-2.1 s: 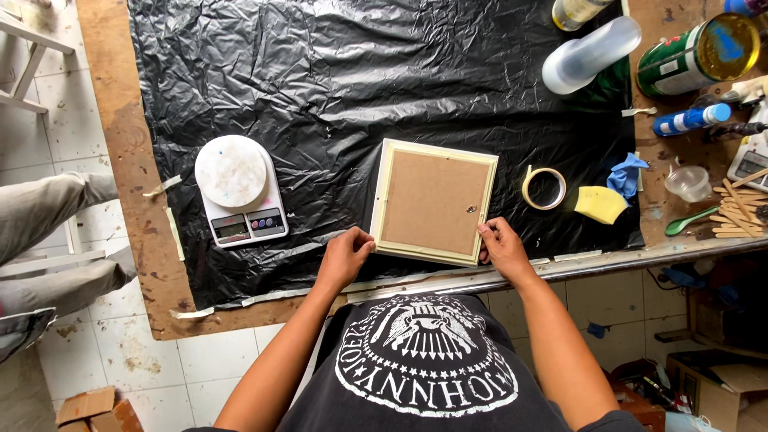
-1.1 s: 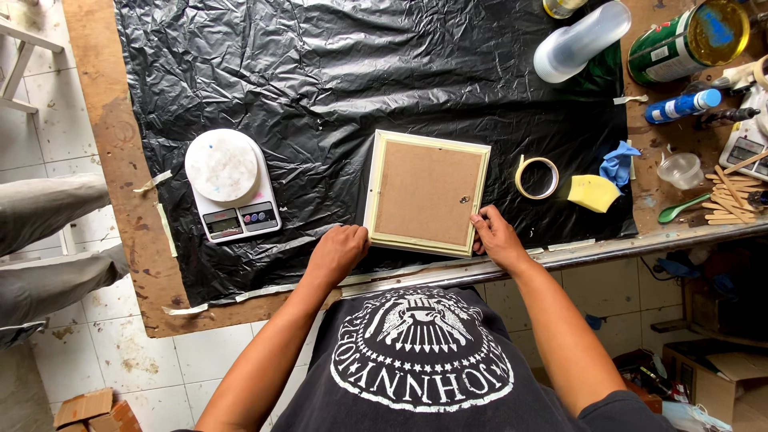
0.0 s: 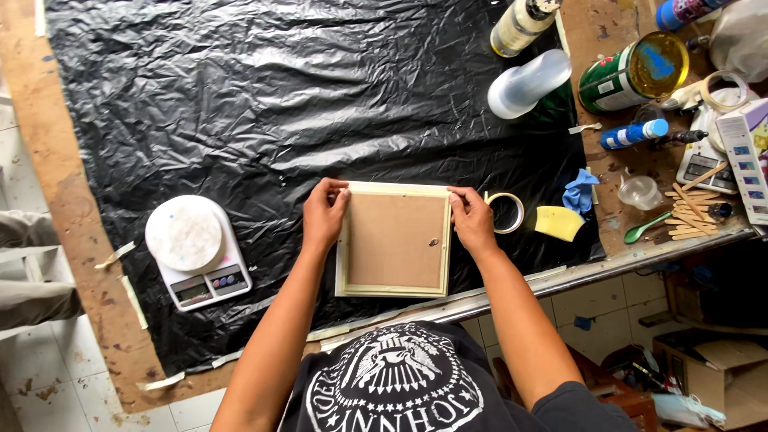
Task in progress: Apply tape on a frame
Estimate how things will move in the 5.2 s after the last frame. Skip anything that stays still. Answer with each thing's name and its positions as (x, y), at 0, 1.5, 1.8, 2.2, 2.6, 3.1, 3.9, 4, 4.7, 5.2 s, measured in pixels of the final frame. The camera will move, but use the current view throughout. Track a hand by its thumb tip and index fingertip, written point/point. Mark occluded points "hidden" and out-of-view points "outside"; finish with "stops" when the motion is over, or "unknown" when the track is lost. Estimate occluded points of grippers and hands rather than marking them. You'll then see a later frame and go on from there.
roll of masking tape: (505, 212) (505, 212) (505, 212) (505, 212) (505, 212) (506, 218) (429, 299) (432, 301) (427, 302) (443, 326)
left hand: (347, 191)/(346, 183) (336, 194)/(339, 193) (337, 195)/(339, 193) (327, 202)/(336, 196) (352, 265)/(340, 250) (338, 269)/(336, 257) (429, 327)/(427, 325) (434, 327)/(431, 326) (447, 307)/(446, 323) (449, 310)/(464, 328)
right hand: (454, 196)/(447, 187) (414, 197)/(421, 196) (403, 197)/(409, 197) (455, 188)/(451, 180) (444, 259)/(447, 260) (478, 237)/(491, 225) (452, 289)/(450, 272) (454, 287)/(449, 280) (467, 227)/(465, 228) (442, 206)/(444, 202)

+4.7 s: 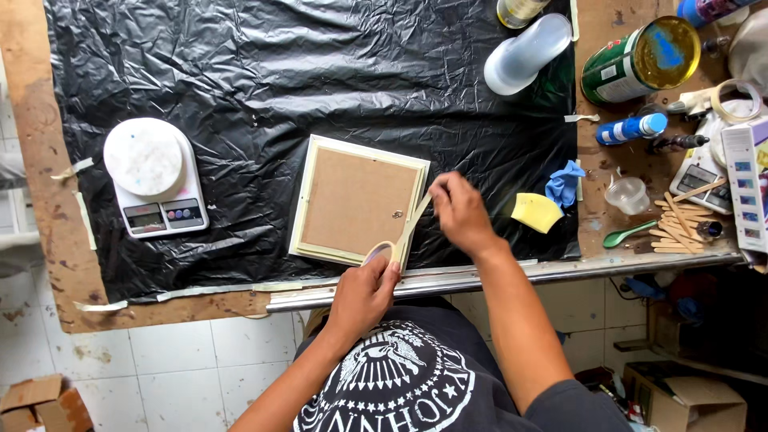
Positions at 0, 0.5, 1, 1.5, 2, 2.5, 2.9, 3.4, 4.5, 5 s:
roll of masking tape: (379, 260) (393, 289) (390, 300) (381, 299) (390, 301) (389, 300) (391, 299) (388, 298) (387, 291) (394, 300)
left hand: (396, 266)/(395, 283) (400, 271)/(413, 293) (394, 281)/(403, 296) (388, 273)/(392, 294) (397, 273)/(399, 290) (392, 272)/(398, 288) (395, 271)/(400, 286) (391, 271)/(395, 285) (394, 266)/(389, 283) (398, 267)/(393, 278)
right hand: (435, 189)/(433, 192) (416, 168)/(419, 165) (414, 168)/(418, 165) (414, 166)/(416, 164) (419, 159)/(415, 165) (414, 187)/(419, 190) (402, 226)/(408, 228) (400, 245)/(410, 246) (396, 262)/(401, 255) (400, 264)/(402, 255)

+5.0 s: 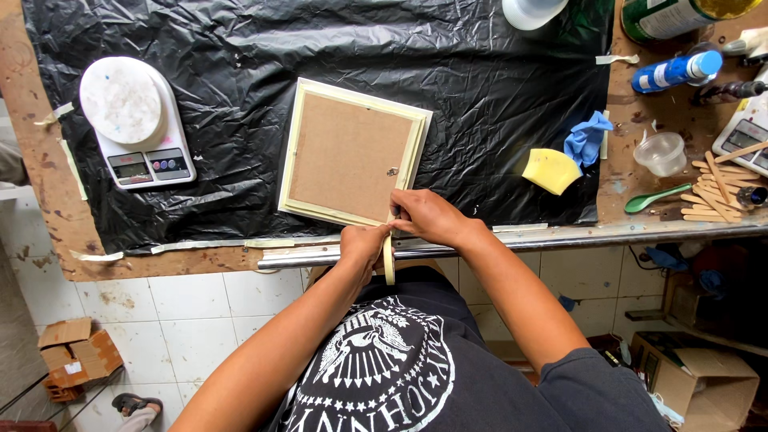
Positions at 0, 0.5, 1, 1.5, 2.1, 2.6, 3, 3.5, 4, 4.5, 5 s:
square white picture frame with brown backing: (354, 154) (354, 153) (354, 153) (354, 156) (354, 158) (354, 157) (343, 140) stops
roll of masking tape: (389, 260) (394, 260) (410, 263) (299, 261) (272, 245) (269, 223) (274, 222) (308, 230) (237, 209) (247, 189) (256, 187)
left hand: (393, 227)/(389, 238) (393, 219)/(394, 233) (414, 236)/(411, 234) (295, 237)/(292, 238) (272, 220)/(274, 223) (270, 195)/(273, 202) (277, 203)/(283, 200) (303, 241)/(312, 209) (260, 211)/(246, 213) (283, 195)/(271, 198) (287, 196)/(279, 190)
right hand: (395, 223)/(397, 213) (392, 220)/(399, 213) (392, 219)/(402, 211) (387, 229)/(397, 218) (399, 179)/(404, 196) (409, 153)/(413, 182) (382, 123)/(387, 132) (325, 217)/(327, 218) (403, 194)/(403, 195) (401, 198)/(404, 202) (399, 196)/(404, 202)

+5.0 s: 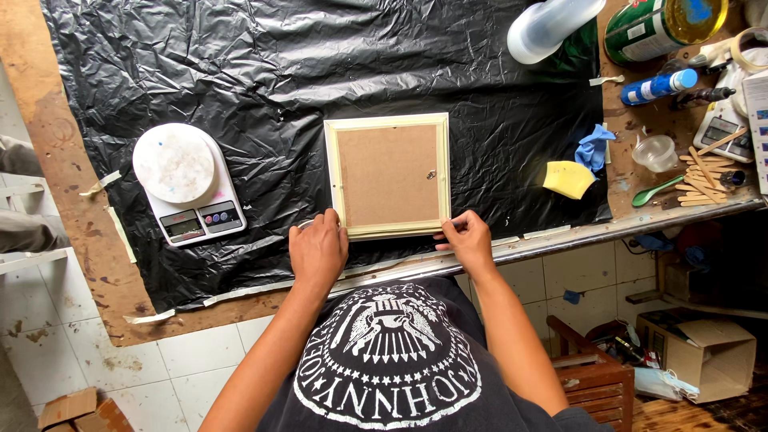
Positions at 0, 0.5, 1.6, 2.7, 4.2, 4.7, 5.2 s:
roll of masking tape: (313, 229) (312, 229) (312, 228) (307, 231) (336, 260) stops
left hand: (343, 234)/(334, 229) (345, 232)/(335, 227) (344, 230)/(335, 227) (340, 233)/(337, 229) (343, 262)/(346, 240) (344, 272)/(334, 235) (349, 270)/(345, 258)
right hand: (444, 220)/(448, 225) (444, 216)/(448, 218) (377, 261)/(370, 229) (346, 230)/(349, 225) (350, 252)/(351, 249) (350, 238)/(349, 235) (355, 233)/(354, 231)

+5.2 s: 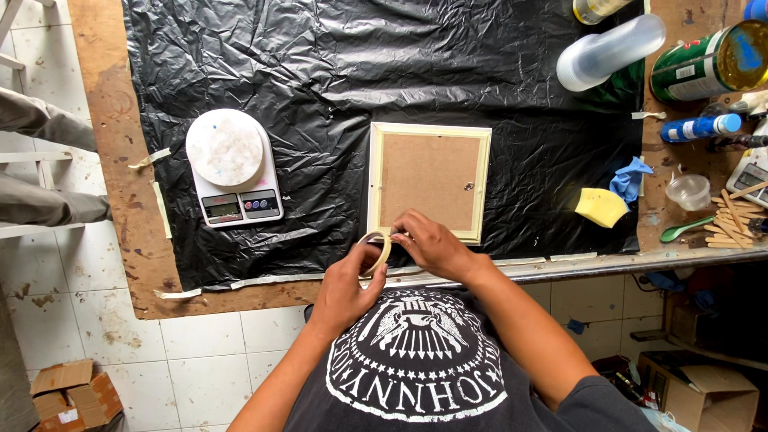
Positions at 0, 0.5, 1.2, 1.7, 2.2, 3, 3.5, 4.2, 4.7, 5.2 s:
roll of masking tape: (373, 253) (365, 263) (376, 257) (375, 257) (377, 256) (377, 258) (376, 253) (376, 257) (377, 257) (362, 269)
left hand: (388, 269)/(384, 256) (370, 241)/(386, 262) (379, 230)/(396, 248) (378, 228)/(392, 242) (382, 226)/(395, 241) (380, 228)/(394, 240) (377, 226)/(387, 239) (384, 229)/(388, 244) (387, 226)/(381, 237) (362, 243)/(363, 246)
right hand: (395, 234)/(394, 232) (383, 134)/(391, 126) (380, 132)/(387, 122) (380, 130)/(381, 117) (379, 191)/(361, 166) (385, 160)/(371, 144) (380, 225)/(380, 223) (387, 226)/(381, 223) stops

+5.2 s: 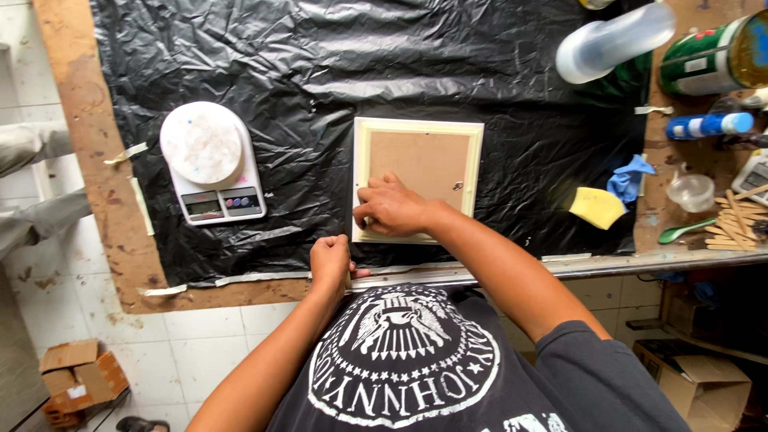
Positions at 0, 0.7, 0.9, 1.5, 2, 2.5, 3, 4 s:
roll of masking tape: (348, 268) (346, 251) (343, 251) (356, 253) (352, 256) (349, 246) (348, 256) (356, 252)
left hand: (348, 241)/(350, 244) (348, 239)/(344, 236) (344, 236)/(325, 214) (361, 234)/(362, 237) (358, 232)/(360, 236) (357, 229)/(356, 230) (359, 232)/(362, 235) (360, 235)/(357, 241)
right hand: (370, 231)/(367, 226) (366, 222)/(354, 222) (365, 225)/(362, 228) (366, 222)/(353, 218) (370, 236)/(374, 227) (364, 233)/(370, 229) stops

